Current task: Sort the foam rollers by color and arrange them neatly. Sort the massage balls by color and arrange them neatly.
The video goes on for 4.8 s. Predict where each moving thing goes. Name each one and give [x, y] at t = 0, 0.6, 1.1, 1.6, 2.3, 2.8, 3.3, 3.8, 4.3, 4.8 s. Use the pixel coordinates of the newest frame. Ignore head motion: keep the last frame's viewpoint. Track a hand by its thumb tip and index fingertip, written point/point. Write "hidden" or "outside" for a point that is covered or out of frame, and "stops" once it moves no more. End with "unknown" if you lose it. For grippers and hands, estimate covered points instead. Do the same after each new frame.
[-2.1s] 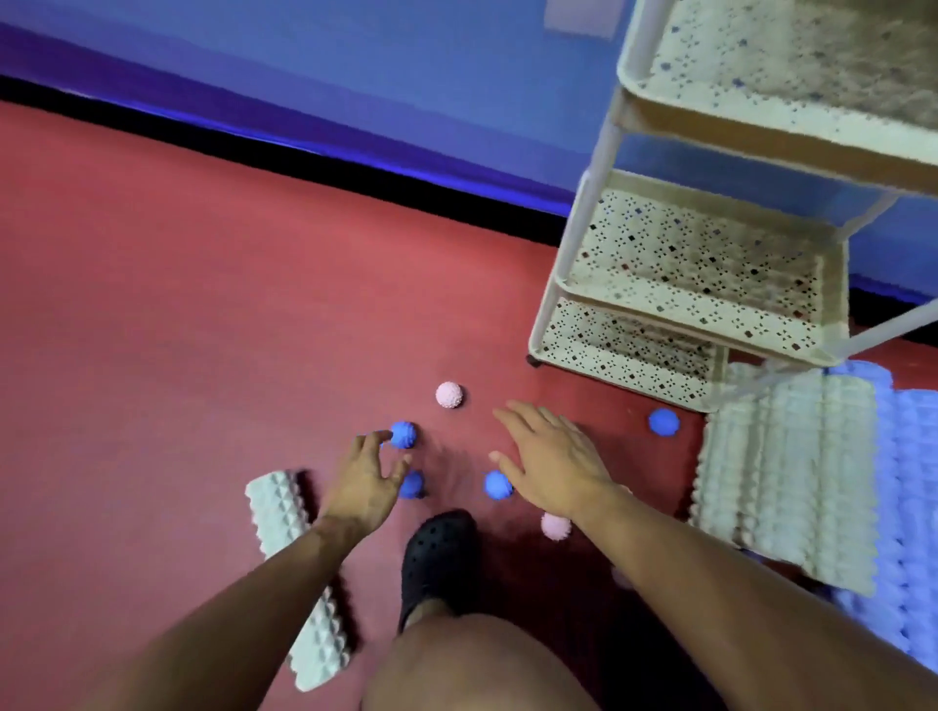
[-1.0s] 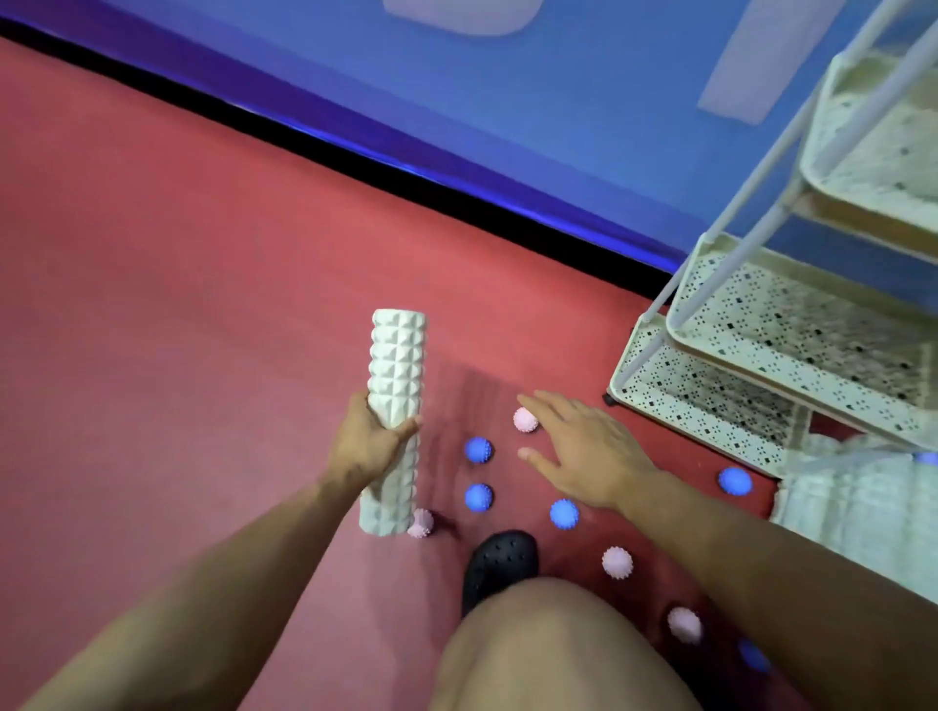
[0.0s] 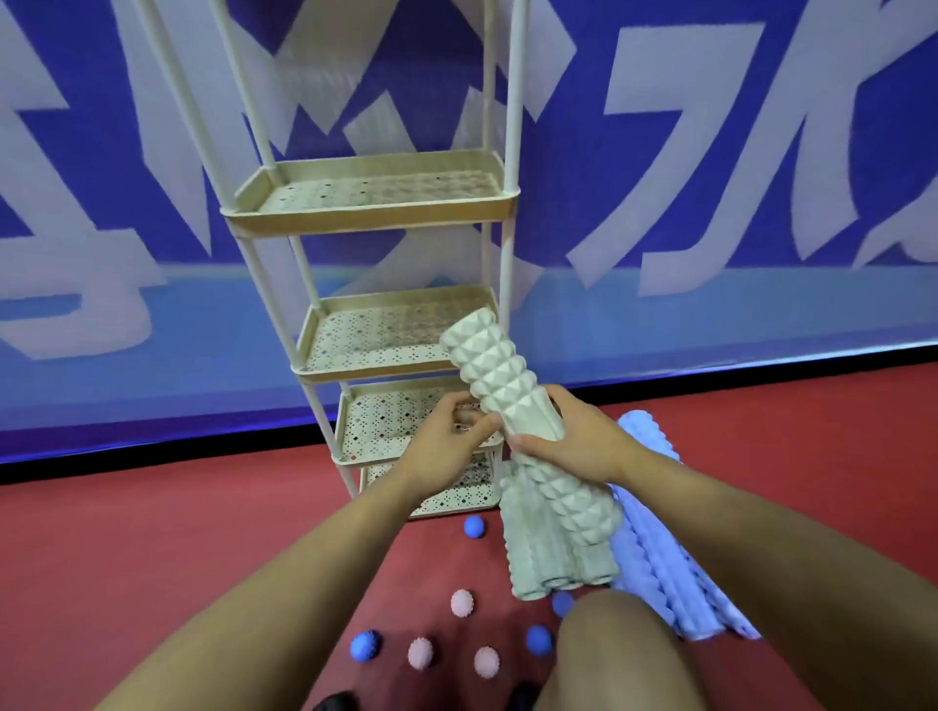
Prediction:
pale green foam roller: [531, 425] [572, 491] stops
pink spiky ball: [421, 652] [421, 652] [421, 652] [421, 652] [421, 652] [421, 652] [421, 652] [427, 618] [462, 560] [466, 577]
blue spiky ball: [363, 645] [363, 645] [363, 645] [363, 645] [363, 645] [363, 645] [366, 643] [368, 620] [382, 564] [432, 595]
left hand: [500, 415]/[482, 400] [470, 483]/[460, 475] [458, 509]/[449, 501] [423, 501]/[411, 480] [298, 639]/[285, 600] [346, 643]/[334, 616] [366, 661]/[362, 632] [371, 631]/[369, 611] [388, 570]/[377, 557] [436, 607]/[427, 592]
right hand: [512, 443]/[527, 402] [549, 478]/[591, 471] [548, 484]/[577, 473] [516, 473]/[517, 444] [392, 615]/[395, 559] [411, 631]/[420, 596] [421, 680]/[417, 634] [426, 624]/[435, 604] [457, 572]/[466, 563] [459, 584]/[473, 582]

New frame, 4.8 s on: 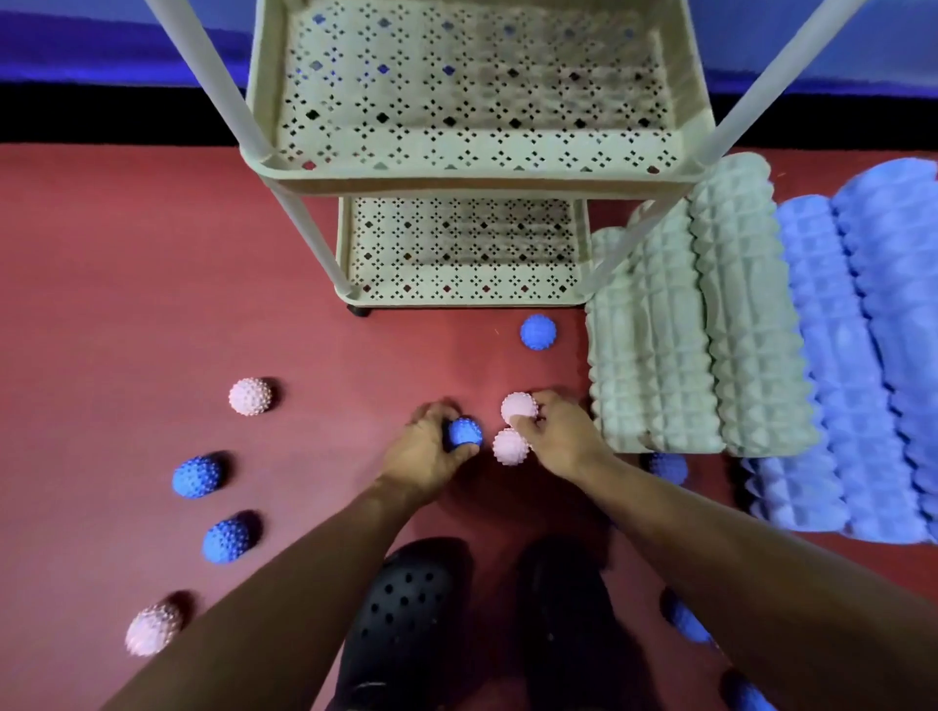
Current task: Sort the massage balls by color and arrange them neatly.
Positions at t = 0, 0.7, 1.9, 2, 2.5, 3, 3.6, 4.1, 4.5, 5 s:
pink spiky ball: [719, 584] [719, 584] [685, 541] [666, 534] [608, 502] [573, 510] [534, 352] [516, 375] stops
pink spiky ball: [735, 649] [735, 649] [735, 649] [735, 649] [583, 578] [550, 591] [471, 385] [488, 412] [484, 419] [484, 419]
pink spiky ball: hidden hidden hidden hidden [590, 540] [567, 550] [561, 483] [557, 434] [553, 397] [553, 397]
left hand: [472, 453]/[455, 424] [452, 523]/[423, 479] [491, 540]/[461, 499] [492, 538]/[462, 499] [584, 579]/[575, 549] [567, 599]/[555, 561] [481, 399]/[465, 375] [491, 425]/[482, 385] [421, 450]/[417, 416] [263, 546]/[215, 511]
right hand: [509, 419]/[524, 410] [686, 589]/[724, 558] [667, 533]/[670, 535] [651, 525]/[654, 533] [607, 478]/[586, 504] [578, 481]/[554, 514] [509, 343]/[542, 341] [515, 368]/[531, 364] [559, 446]/[574, 431] [540, 504]/[563, 471]

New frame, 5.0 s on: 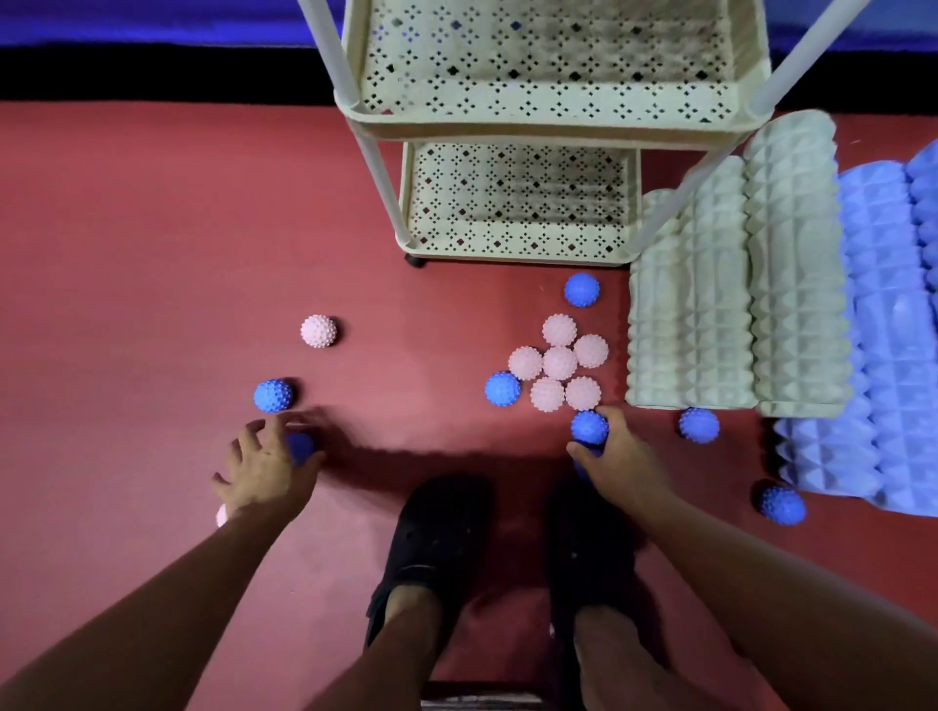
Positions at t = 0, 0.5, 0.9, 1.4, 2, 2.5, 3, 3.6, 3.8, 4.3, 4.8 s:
pink spiky ball: [318, 331] [318, 331] [318, 331] [318, 331] [318, 331] [318, 331] [318, 331] [318, 331] [318, 331] [318, 331] [409, 316]
pink spiky ball: [223, 516] [257, 494] [283, 477] [334, 444] [400, 401] [476, 370] stops
blue spiky ball: [298, 446] [298, 446] [298, 446] [301, 445] [404, 365] [479, 331] [494, 342] stops
blue spiky ball: [589, 428] [587, 429] [596, 428] [579, 419] [586, 338] [519, 275] [517, 305] stops
blue spiky ball: [587, 467] [587, 467] [591, 464] [576, 457] [582, 377] [519, 316] [522, 341] stops
left hand: [325, 457]/[287, 424] [313, 477]/[270, 443] [314, 475]/[278, 435] [323, 460]/[292, 428] [420, 384]/[406, 363] [493, 347]/[483, 324] [491, 358]/[484, 330] [434, 339]/[421, 320] [363, 337]/[322, 314] [354, 338]/[288, 315] [419, 317]/[403, 307]
right hand: [570, 447]/[594, 420] [569, 445]/[594, 421] [581, 442]/[601, 416] [564, 436]/[579, 405] [572, 354]/[587, 325] [508, 286]/[524, 262] [512, 309]/[527, 283] [503, 313]/[530, 289] [490, 304]/[512, 275] [455, 337]/[460, 304] [507, 315]/[511, 298]

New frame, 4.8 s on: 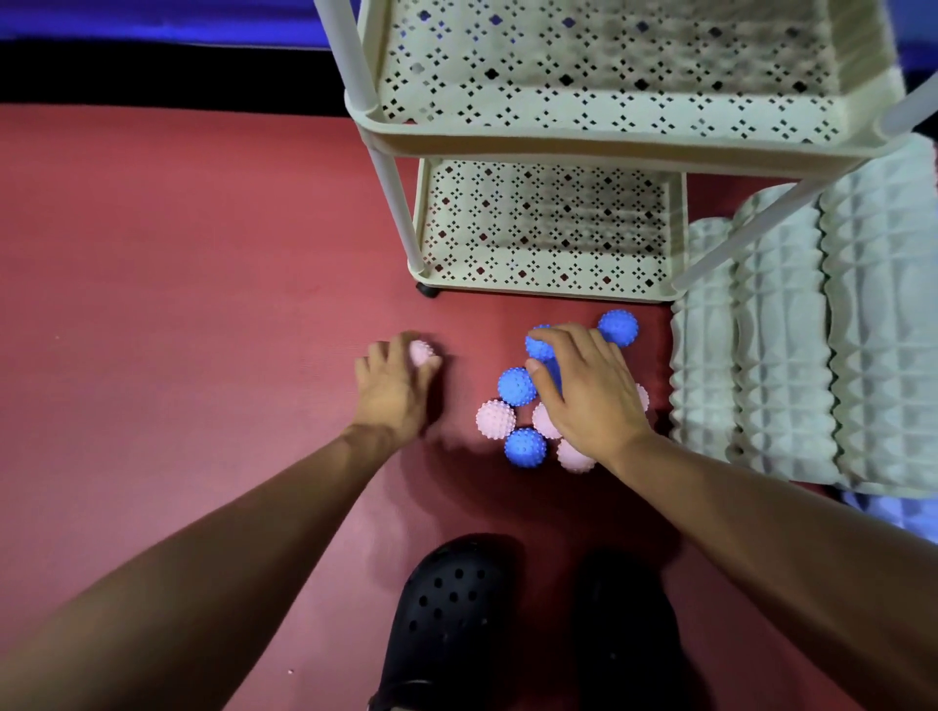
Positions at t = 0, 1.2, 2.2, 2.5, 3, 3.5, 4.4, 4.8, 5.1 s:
pink spiky ball: [419, 353] hidden [509, 352] stops
blue spiky ball: [754, 490] [754, 490] [754, 490] [754, 490] [754, 490] [754, 490] [754, 490] [739, 489] [686, 515]
blue spiky ball: [854, 590] [854, 590] [854, 590] [854, 590] [854, 590] [795, 588] [596, 492] stops
blue spiky ball: outside outside outside outside [770, 605] [603, 508] [553, 484] stops
left hand: [432, 357]/[413, 343] [714, 446]/[690, 373] [822, 625]/[794, 562] [864, 669]/[831, 590] [779, 645]/[793, 601] [635, 531]/[604, 503] [570, 496]/[533, 497] [581, 482]/[554, 499] [625, 490]/[604, 495]
right hand: [536, 361]/[540, 339] [769, 503]/[772, 447] outside [812, 710]/[832, 702] [836, 619]/[856, 597] [775, 589]/[791, 572] [698, 517]/[712, 504] [702, 514]/[713, 482] [676, 530]/[679, 491]

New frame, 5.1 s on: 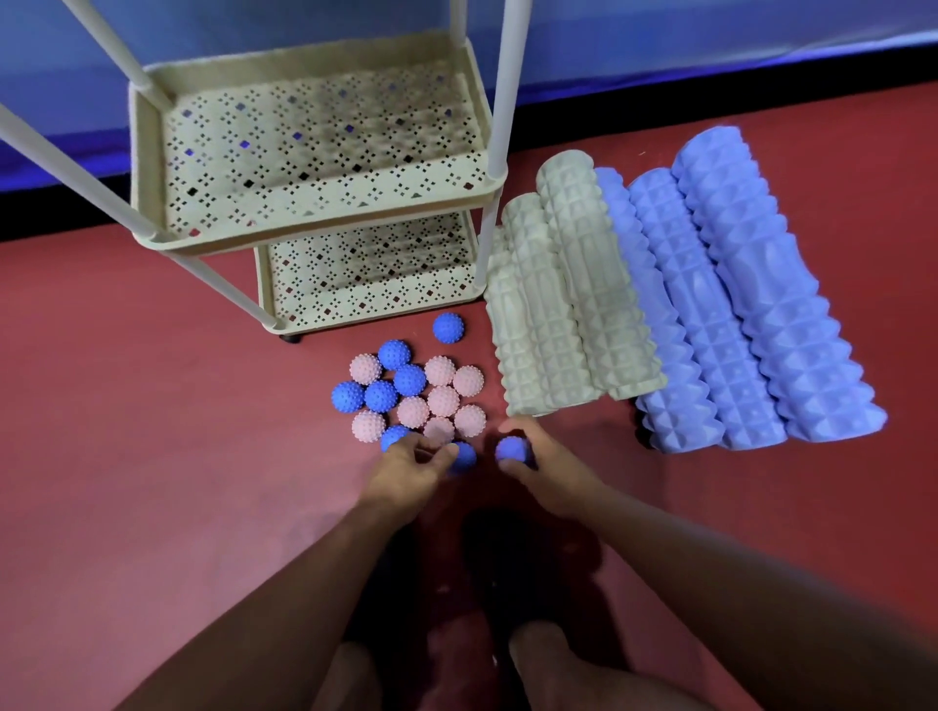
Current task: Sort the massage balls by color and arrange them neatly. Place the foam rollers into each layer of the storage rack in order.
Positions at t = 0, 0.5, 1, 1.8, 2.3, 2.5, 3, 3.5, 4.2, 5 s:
blue spiky ball: [513, 452] [434, 410] [421, 332] [424, 345] stops
left hand: [454, 446]/[444, 455] [419, 408]/[422, 416] [371, 382]/[361, 371] [357, 379]/[351, 366] [318, 360]/[298, 303] [246, 346]/[211, 249] unknown
right hand: [504, 464]/[501, 435] [426, 433]/[427, 386] [416, 339]/[416, 312] [421, 353]/[426, 315] [427, 353]/[420, 290] [414, 346]/[403, 245] unknown

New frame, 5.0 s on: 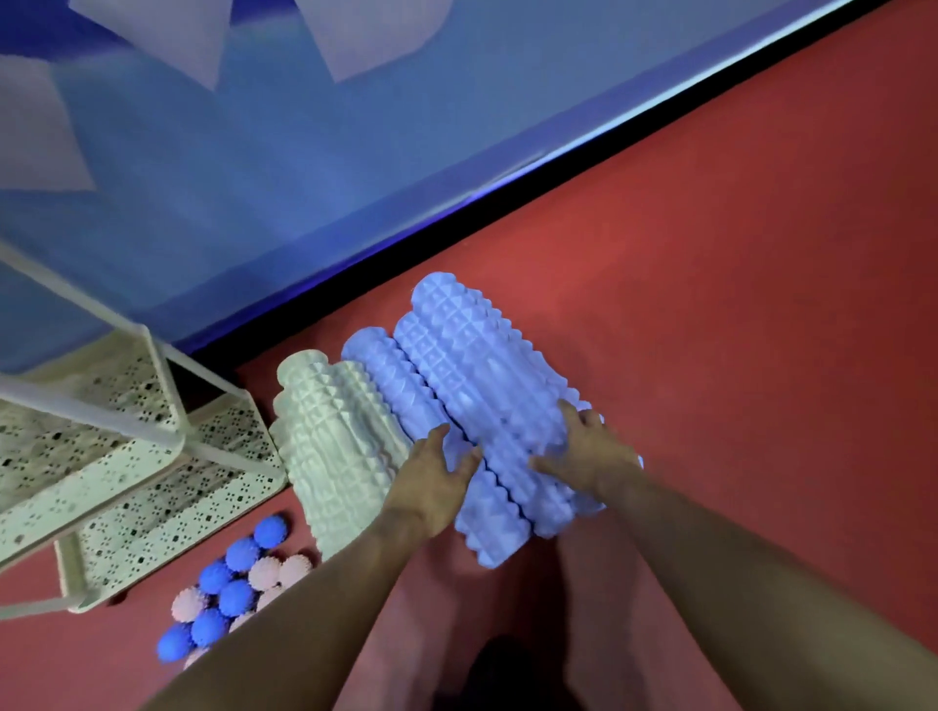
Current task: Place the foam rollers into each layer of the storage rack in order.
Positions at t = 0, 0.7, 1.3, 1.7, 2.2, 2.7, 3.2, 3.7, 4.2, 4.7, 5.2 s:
blue foam roller: [506, 384] [450, 387] [427, 376] [447, 389] [457, 376] [271, 516] outside outside outside outside [61, 632]
blue foam roller: [564, 393] [564, 393] [542, 390] [562, 387] [587, 371] [537, 349] [448, 408] [414, 483] [469, 491] [482, 423] [528, 390]
left hand: [478, 448]/[448, 422] [495, 405]/[483, 421] [462, 399]/[441, 401] [468, 418]/[445, 415] [474, 404]/[461, 406] [282, 620]/[282, 609] unknown
right hand: [526, 463]/[561, 403] [486, 444]/[491, 432] [527, 423]/[570, 391] [537, 425]/[586, 397] [565, 404]/[614, 400] [520, 466]/[600, 418] outside/[423, 658] outside outside [287, 584]/[424, 536] [416, 480]/[500, 442]

